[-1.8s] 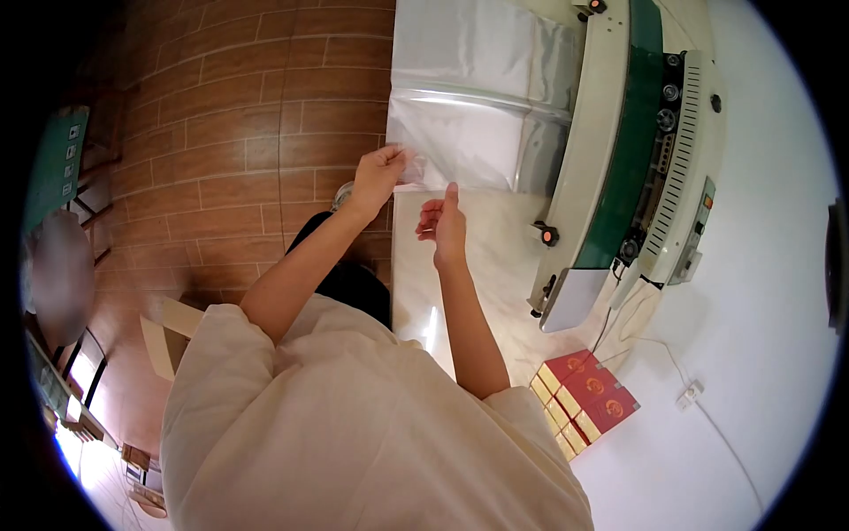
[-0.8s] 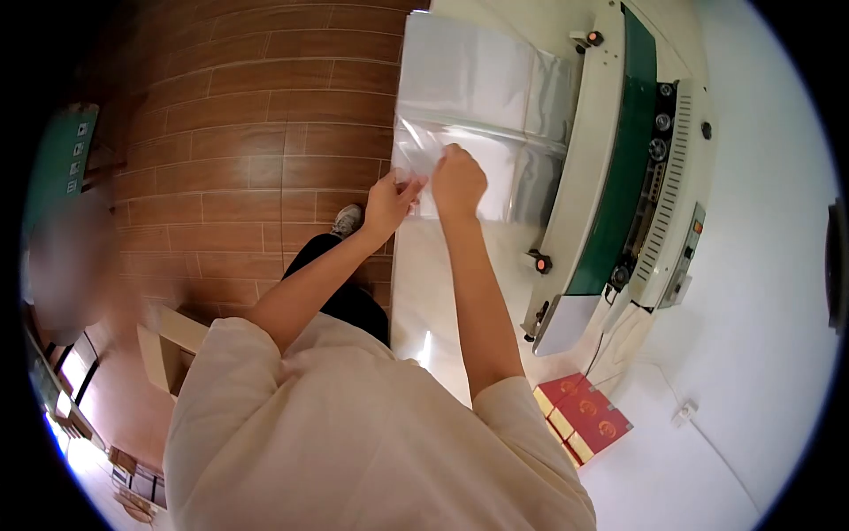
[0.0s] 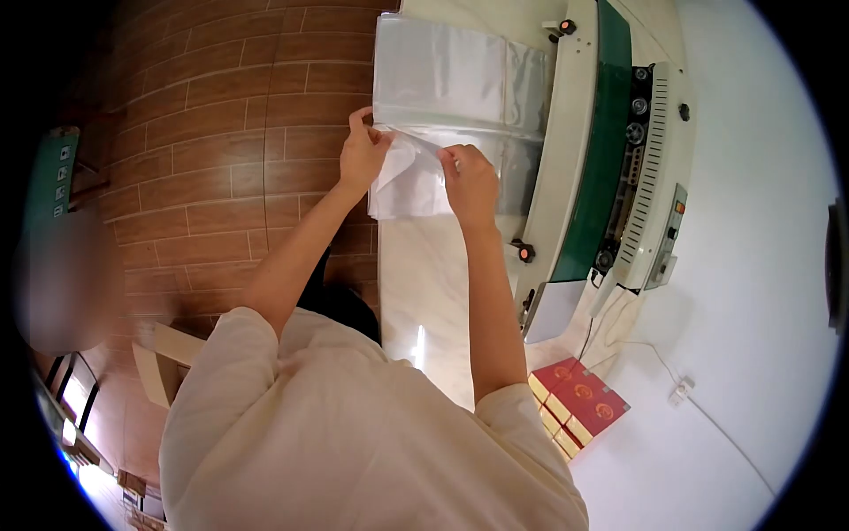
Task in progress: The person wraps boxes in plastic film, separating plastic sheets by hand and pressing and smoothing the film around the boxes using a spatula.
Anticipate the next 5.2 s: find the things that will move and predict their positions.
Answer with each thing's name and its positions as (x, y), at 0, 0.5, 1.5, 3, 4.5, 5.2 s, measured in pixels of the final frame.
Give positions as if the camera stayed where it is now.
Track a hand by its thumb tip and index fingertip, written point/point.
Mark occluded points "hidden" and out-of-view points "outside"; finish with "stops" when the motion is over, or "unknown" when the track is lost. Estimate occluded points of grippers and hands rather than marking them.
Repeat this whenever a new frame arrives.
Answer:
clear plastic film sheet: (458, 119) (458, 119) (486, 121) (423, 378) (449, 378) (438, 374)
left hand: (391, 135)/(368, 112) (382, 136)/(372, 125) (411, 147)/(416, 113) (438, 337)/(434, 332) (458, 333)/(465, 324) (476, 481)/(481, 480)
right hand: (440, 154)/(446, 159) (434, 157)/(446, 162) (537, 135)/(536, 124) (416, 453)/(424, 448) (421, 438)/(430, 435) outside

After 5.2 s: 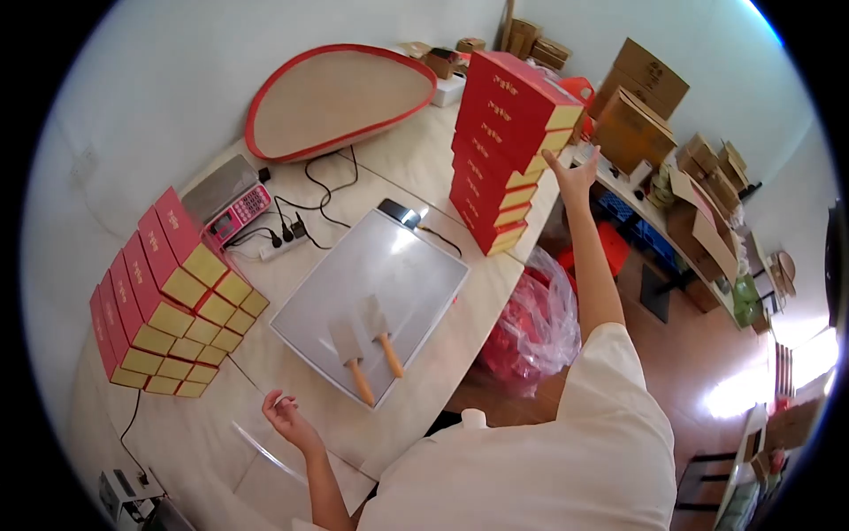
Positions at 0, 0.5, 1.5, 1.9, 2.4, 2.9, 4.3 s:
clear plastic film sheet: (292, 481) (292, 481) (292, 481) (292, 481) (288, 468) (284, 465) (278, 476)
red box with gold lettering: (521, 92) (522, 90) (331, 415) (294, 483) (263, 476) stops
left hand: (282, 401)/(275, 393) (319, 373)/(317, 369) (324, 442)/(291, 430) (284, 509)/(259, 496) (276, 502)/(246, 497) (275, 501)/(250, 490) (222, 474)/(207, 461)
right hand: (541, 152)/(600, 147) (538, 111)/(584, 103) (363, 371)/(336, 380) (278, 489)/(276, 460) (262, 492)/(241, 464) (263, 495)/(240, 467) (301, 529)/(300, 527)

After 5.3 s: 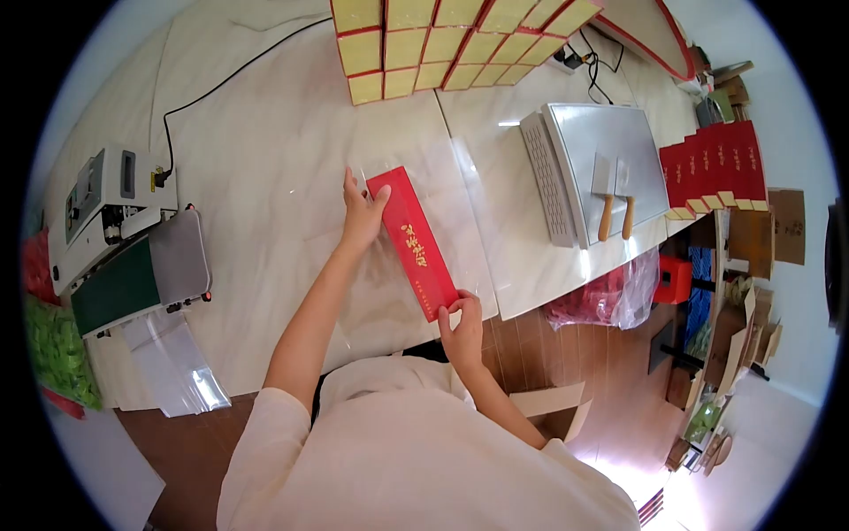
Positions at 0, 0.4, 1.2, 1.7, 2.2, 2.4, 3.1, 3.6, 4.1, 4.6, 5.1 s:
clear plastic film sheet: (409, 239) (413, 237) (411, 241) (396, 236) (401, 232) (400, 227) (405, 238) (409, 252) (403, 249) (406, 262) (404, 260)
red box with gold lettering: (413, 243) (413, 236) (418, 277) (418, 302) (419, 299) (417, 297) (414, 258) (415, 263) (416, 263) (410, 266) (408, 268)
left hand: (387, 185)/(345, 170) (386, 181)/(344, 168) (322, 223)/(361, 231) (296, 220)/(332, 234) (402, 221)/(402, 216) (403, 229)/(410, 223) (399, 255)/(408, 232) (407, 274)/(412, 246) (412, 287)/(417, 259) stops
right hand: (441, 309)/(451, 309) (400, 269)/(402, 230) (443, 301)/(401, 288) (438, 316)/(402, 318) (433, 315)/(399, 312) (429, 315)/(396, 313) (435, 277)/(412, 264) (451, 270)/(436, 249) (460, 254)/(477, 218) (477, 224)/(478, 230) (481, 234)/(483, 237)

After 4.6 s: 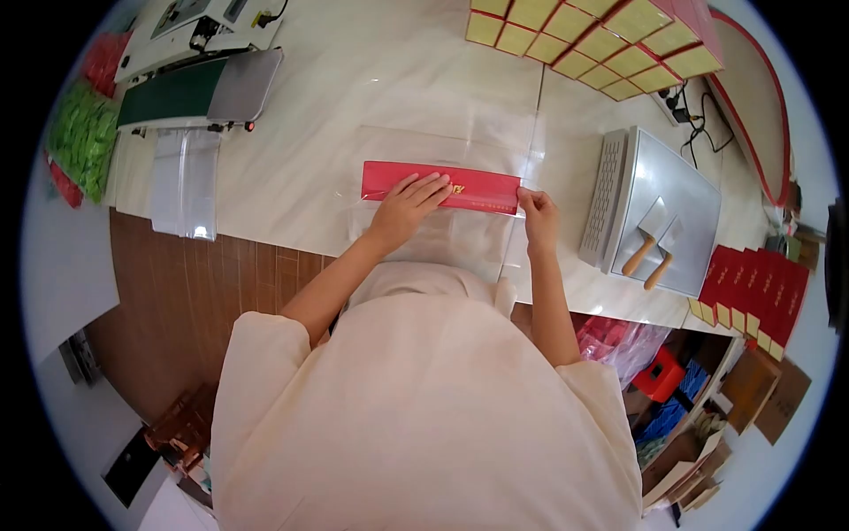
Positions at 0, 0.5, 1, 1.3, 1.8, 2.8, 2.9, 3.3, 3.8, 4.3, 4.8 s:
clear plastic film sheet: (439, 192) (437, 188) (458, 184) (460, 181) (447, 183) (442, 181) stops
left hand: (427, 208)/(449, 187) (430, 206)/(452, 187) (435, 211)/(446, 192) (442, 204)/(437, 196) (405, 209)/(401, 202) (368, 197)/(364, 190) (368, 195)/(364, 189) (370, 189)/(365, 186) (370, 193)/(363, 189) (371, 186)/(361, 184) (372, 183)/(360, 183)
right hand: (520, 188)/(519, 195) (519, 196)/(520, 202) (529, 230)/(533, 228) (521, 209)/(533, 195) (467, 207)/(470, 201) (497, 213)/(505, 211) (498, 210)/(506, 210) stops

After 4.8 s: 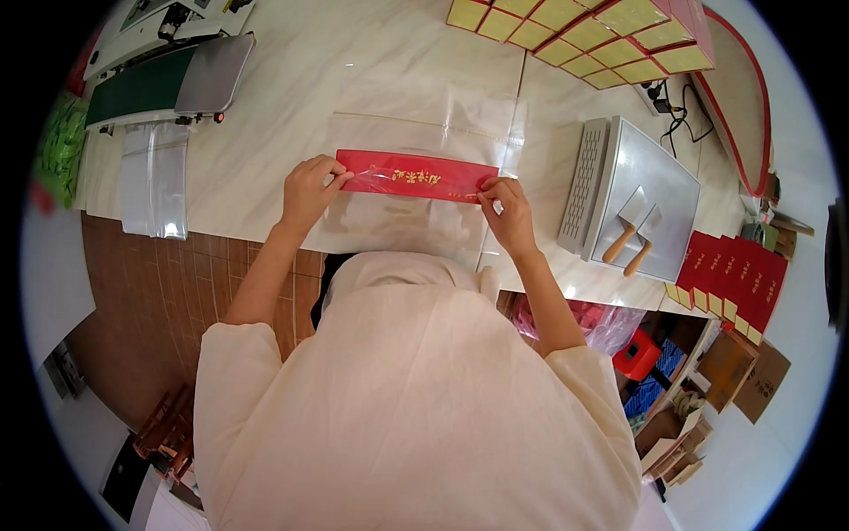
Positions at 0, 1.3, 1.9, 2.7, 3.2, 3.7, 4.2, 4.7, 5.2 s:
left hand: (349, 174)/(337, 175) (347, 173)/(338, 172) (348, 173)/(338, 172) (278, 161)/(276, 162) (365, 175)/(365, 151) stops
right hand: (482, 196)/(489, 196) (525, 183)/(530, 179) (396, 211)/(379, 181) (394, 196)/(372, 164) (396, 195)/(377, 166) (502, 182)/(512, 178) (497, 182)/(492, 186) (498, 182)/(493, 187) (609, 214)/(625, 216)

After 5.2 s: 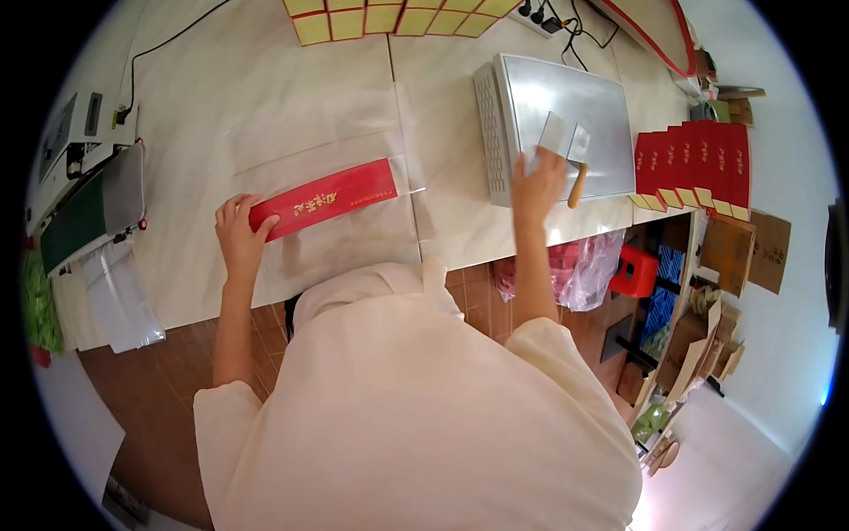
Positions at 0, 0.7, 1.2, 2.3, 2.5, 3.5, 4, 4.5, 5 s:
clear plastic film sheet: (329, 189) (317, 202) (320, 199) (324, 201) (327, 200) (316, 203) (299, 214) (297, 207) (305, 206)
red box with gold lettering: (324, 198) (320, 201) (321, 197) (320, 196) (324, 194) (314, 200) (303, 201) stops
metal spatula with wooden handle: (549, 150) (361, 208) (347, 188) (347, 210) (366, 204) (430, 183) (307, 225) (296, 205) (317, 175)
left hand: (273, 217)/(258, 198) (274, 219)/(265, 221) (275, 219)/(265, 221) (276, 219)/(266, 221) (276, 219)/(266, 221) (254, 221)/(248, 219) (235, 234)/(249, 233) (232, 227)/(247, 232) (235, 227)/(248, 230)
right hand: (521, 155)/(538, 149) (383, 204)/(373, 192) (369, 187)/(360, 176) (356, 241)/(366, 236) (370, 233)/(385, 234) (425, 210)/(438, 208) (310, 230)/(306, 221) (297, 208)/(298, 199) (325, 182)/(325, 176)

